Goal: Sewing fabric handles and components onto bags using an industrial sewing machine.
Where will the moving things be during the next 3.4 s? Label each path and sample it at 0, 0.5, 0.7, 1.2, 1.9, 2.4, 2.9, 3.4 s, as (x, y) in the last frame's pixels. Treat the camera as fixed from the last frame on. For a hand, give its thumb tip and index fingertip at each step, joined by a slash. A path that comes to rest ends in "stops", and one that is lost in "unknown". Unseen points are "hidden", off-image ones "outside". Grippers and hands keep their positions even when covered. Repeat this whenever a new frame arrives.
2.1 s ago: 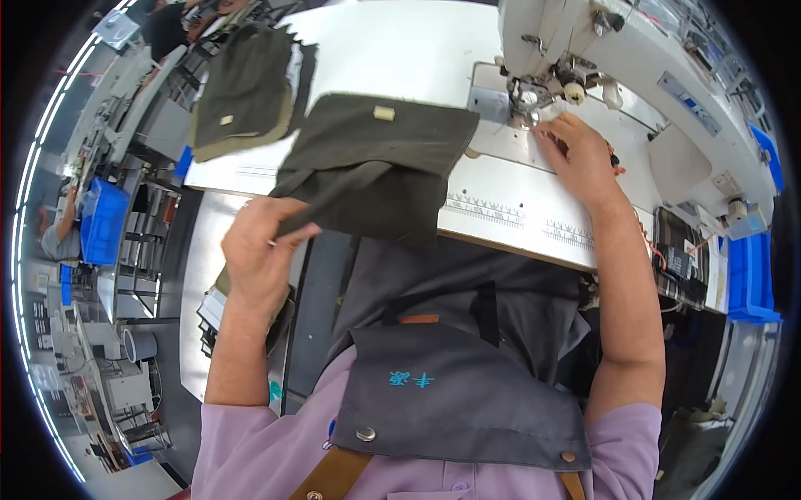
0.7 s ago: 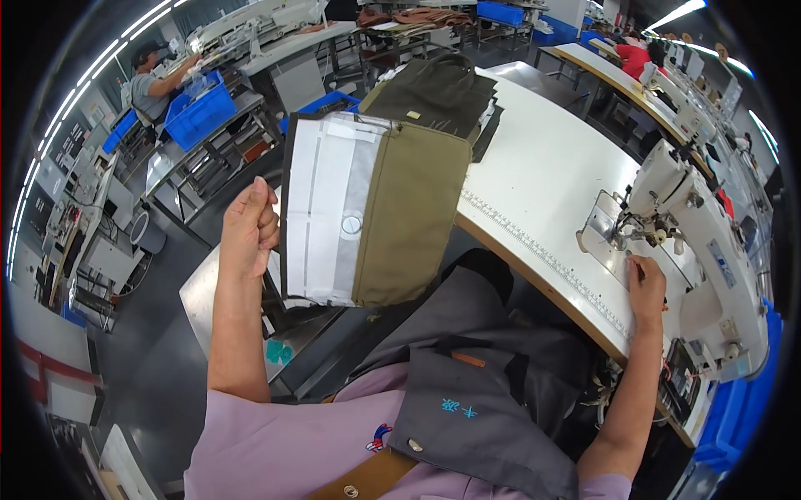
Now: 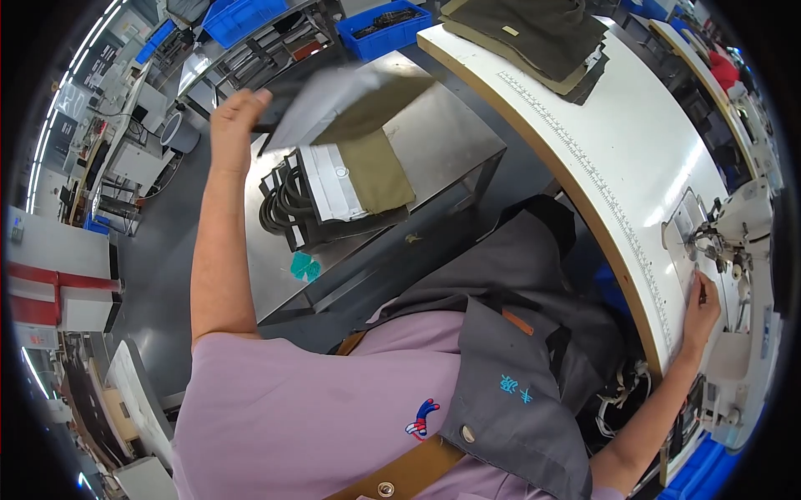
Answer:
dark olive bag panel with handle: (344, 106) (373, 162) (364, 150) (361, 170) (390, 187) stops
dark olive bag panel with handle: (526, 25) (526, 25) (526, 25) (526, 25) (526, 25) (501, 16) (489, 18) (498, 27)
left hand: (264, 92)/(254, 115) (365, 134)/(326, 116) (337, 137)/(305, 132) (323, 148)/(322, 141) (577, 68)/(567, 28) (571, 27)/(563, 16) outside outside/(559, 7)
right hand: (699, 279)/(698, 272) (700, 284)/(699, 277) (700, 285)/(699, 279) (700, 286)/(700, 277) (688, 284)/(689, 277) (686, 280)/(688, 274) (685, 272)/(688, 265) (527, 81)/(534, 60)

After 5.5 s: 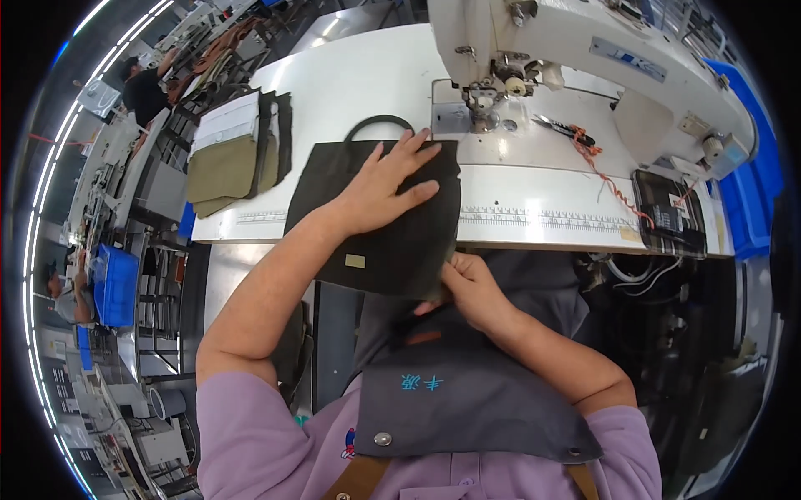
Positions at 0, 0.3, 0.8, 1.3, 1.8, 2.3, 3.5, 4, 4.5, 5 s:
dark olive bag panel with handle: (376, 217) (386, 208) (396, 203) (402, 192) (410, 196) (411, 197) (407, 183) (405, 183) (406, 181) (410, 162)
black thread snips with orange cord: (562, 129) (562, 129) (562, 129) (562, 129) (562, 129) (562, 129) (504, 147) (502, 167) (502, 167) (506, 158)
left hand: (445, 183)/(436, 137) (452, 190)/(445, 142) (466, 182)/(461, 168) (468, 178)/(462, 164) (474, 168)/(464, 162) (468, 165)/(460, 160) (467, 149)/(469, 138) (466, 147)/(472, 139) (470, 185)/(470, 145) (474, 161)/(469, 127)
right hand: (425, 258)/(407, 277) (459, 280)/(456, 290) (527, 161)/(529, 162) (472, 138)/(482, 171) (485, 158)/(493, 158) (534, 144)/(542, 137) (499, 159)/(492, 140) (501, 176)/(488, 148) (500, 177)/(488, 148) (503, 169)/(491, 141)

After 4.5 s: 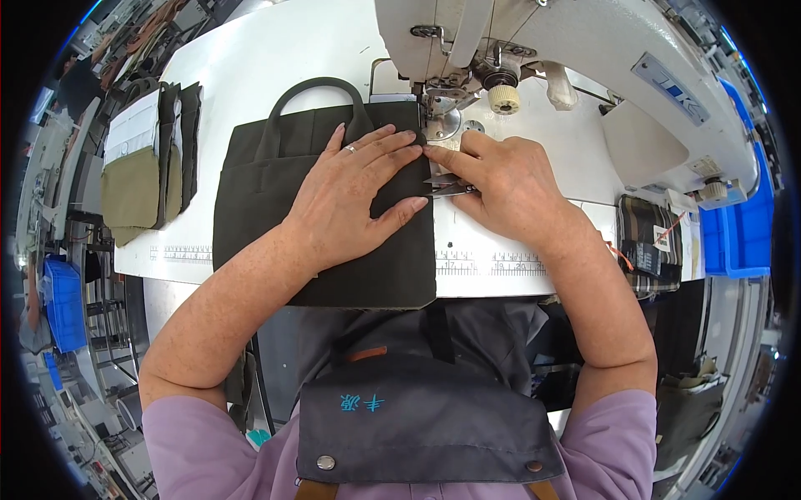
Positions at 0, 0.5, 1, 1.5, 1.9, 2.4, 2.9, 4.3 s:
dark olive bag panel with handle: (327, 206) (332, 178) (329, 166) (332, 173) (334, 174) (333, 171) stops
black thread snips with orange cord: (457, 187) (462, 172) (463, 161) (463, 166) (460, 166) (454, 165) (456, 165) (526, 95)
left hand: (412, 203)/(413, 148) (418, 169)/(414, 122) (415, 164)/(416, 116) (418, 164)/(414, 116) (420, 164)/(413, 115) (419, 161)/(415, 113) (419, 158)/(416, 112) (416, 171)/(418, 118)
right hand: (451, 190)/(438, 153) (455, 178)/(443, 142) (470, 174)/(442, 131) (454, 173)/(438, 130) (450, 174)/(436, 124) (448, 177)/(437, 121) (452, 173)/(439, 126) (487, 98)/(479, 88)

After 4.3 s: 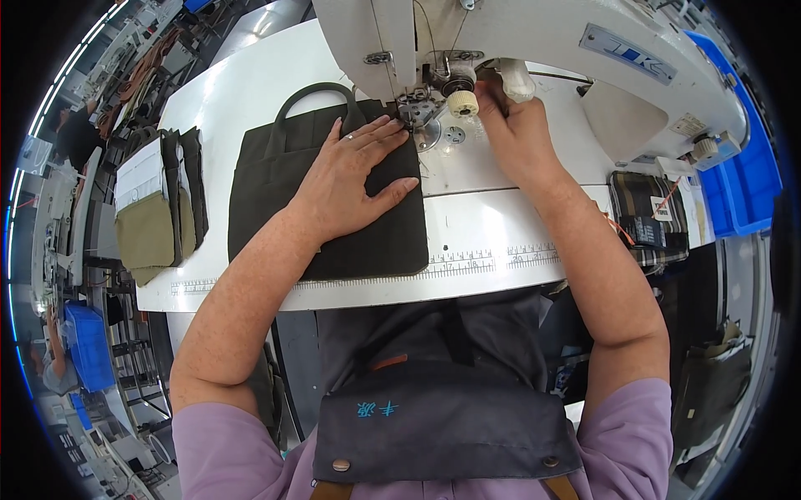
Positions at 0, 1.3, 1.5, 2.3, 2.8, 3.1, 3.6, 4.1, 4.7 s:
dark olive bag panel with handle: (329, 191) (333, 181) (332, 180) (328, 180) (332, 181) (328, 182) (324, 174) (322, 152) (322, 154)
black thread snips with orange cord: (496, 94) (456, 136) (457, 145) (450, 152) (447, 154) (468, 155) (444, 182) (463, 154) (494, 126)
left hand: (408, 183)/(402, 133) (410, 190)/(389, 164) (418, 203)/(394, 189) (377, 185)/(380, 185) (411, 211)/(410, 167) (412, 224)/(409, 168) (409, 213)/(409, 162) (406, 199)/(405, 149) (393, 196)/(396, 189)
right hand: (463, 103)/(455, 94) (451, 145)/(454, 123) (447, 153)/(447, 136) (436, 157)/(437, 149) (443, 158)/(448, 154) (449, 171)/(440, 145) (449, 189)/(426, 156) (465, 165)/(451, 142) (469, 147)/(475, 112)

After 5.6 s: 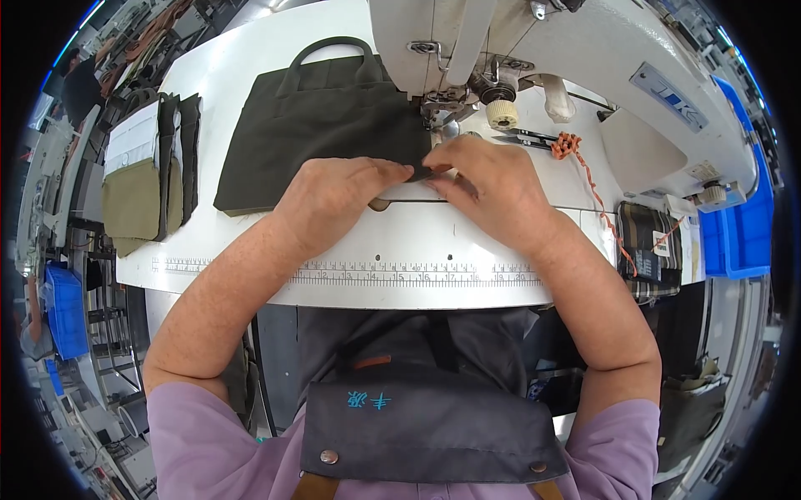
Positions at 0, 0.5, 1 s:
left hand: (380, 189)/(406, 174) (376, 182)/(410, 172) (367, 189)/(422, 182)
right hand: (435, 182)/(439, 173) (436, 189)/(437, 178) (447, 194)/(446, 183)

